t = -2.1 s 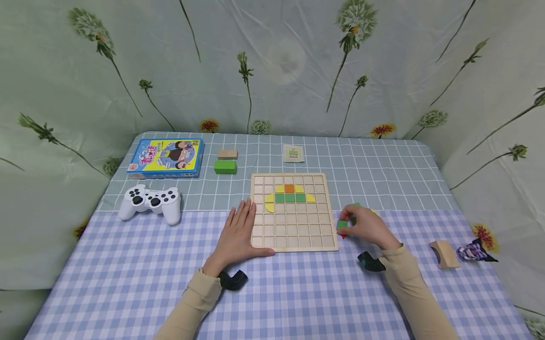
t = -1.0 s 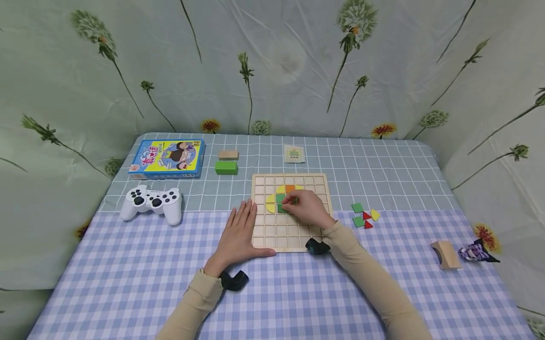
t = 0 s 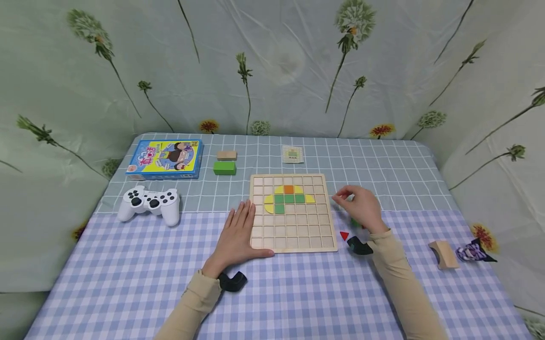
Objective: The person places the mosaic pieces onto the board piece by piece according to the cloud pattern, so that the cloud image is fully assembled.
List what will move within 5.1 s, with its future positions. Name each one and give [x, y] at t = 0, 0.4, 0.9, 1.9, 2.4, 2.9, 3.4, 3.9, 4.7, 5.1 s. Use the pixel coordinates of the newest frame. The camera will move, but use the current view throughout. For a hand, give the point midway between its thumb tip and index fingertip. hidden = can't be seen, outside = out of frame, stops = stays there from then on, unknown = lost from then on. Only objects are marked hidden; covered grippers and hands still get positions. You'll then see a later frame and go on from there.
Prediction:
green square tile: [356, 208] [355, 209] [353, 205] [290, 208] stops
green square tile: [355, 223] [355, 223] [355, 223] [355, 223] [355, 223] [355, 223] [356, 222] [351, 220] [304, 209] [301, 209]
right hand: [333, 199] [354, 205] [350, 206] [289, 206] [295, 208] [340, 205] [355, 223] [350, 222] [305, 209] [300, 207]

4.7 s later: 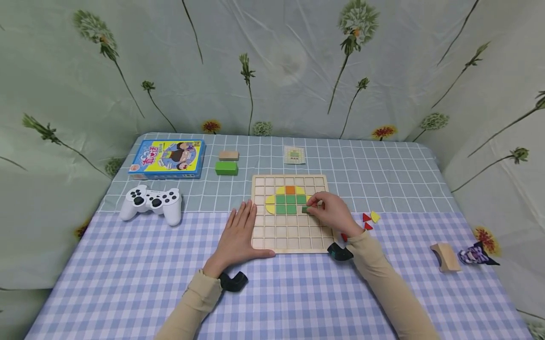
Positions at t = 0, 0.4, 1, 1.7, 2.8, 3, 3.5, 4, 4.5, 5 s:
yellow quarter-circle tile: [376, 217] [376, 217] [376, 217] [374, 215] [355, 207] [336, 206] [312, 208] stops
right hand: [306, 209] [301, 208] [325, 212] [375, 218] [356, 212] [336, 209] [312, 209] [312, 208] [315, 208] [341, 230]

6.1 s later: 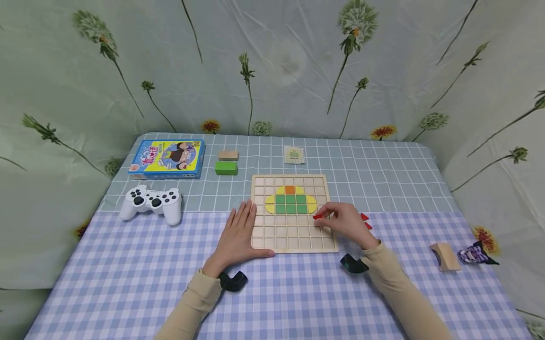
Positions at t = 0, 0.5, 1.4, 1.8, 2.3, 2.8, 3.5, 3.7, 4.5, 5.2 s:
red triangle tile: [318, 217] [283, 220] stops
red triangle tile: [364, 217] [364, 217] [364, 217] [364, 217] [365, 216] [350, 211] [294, 217] [291, 221] stops
right hand: [313, 222] [280, 222] [297, 218] [344, 212] [364, 220] [347, 213] [291, 220] [288, 221] [314, 218] [367, 226]

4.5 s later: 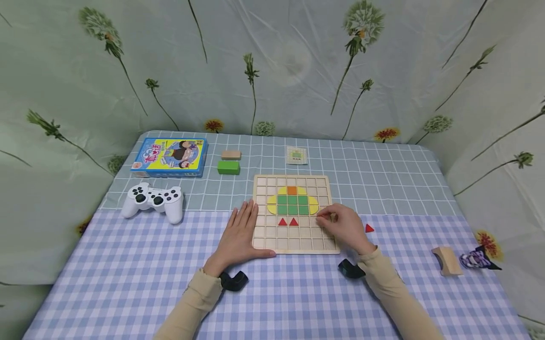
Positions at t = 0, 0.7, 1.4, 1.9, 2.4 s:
red triangle tile: [369, 229] [367, 227] [359, 224] [320, 216] hidden
right hand: [316, 219] [369, 228] [357, 227] [318, 220] unknown

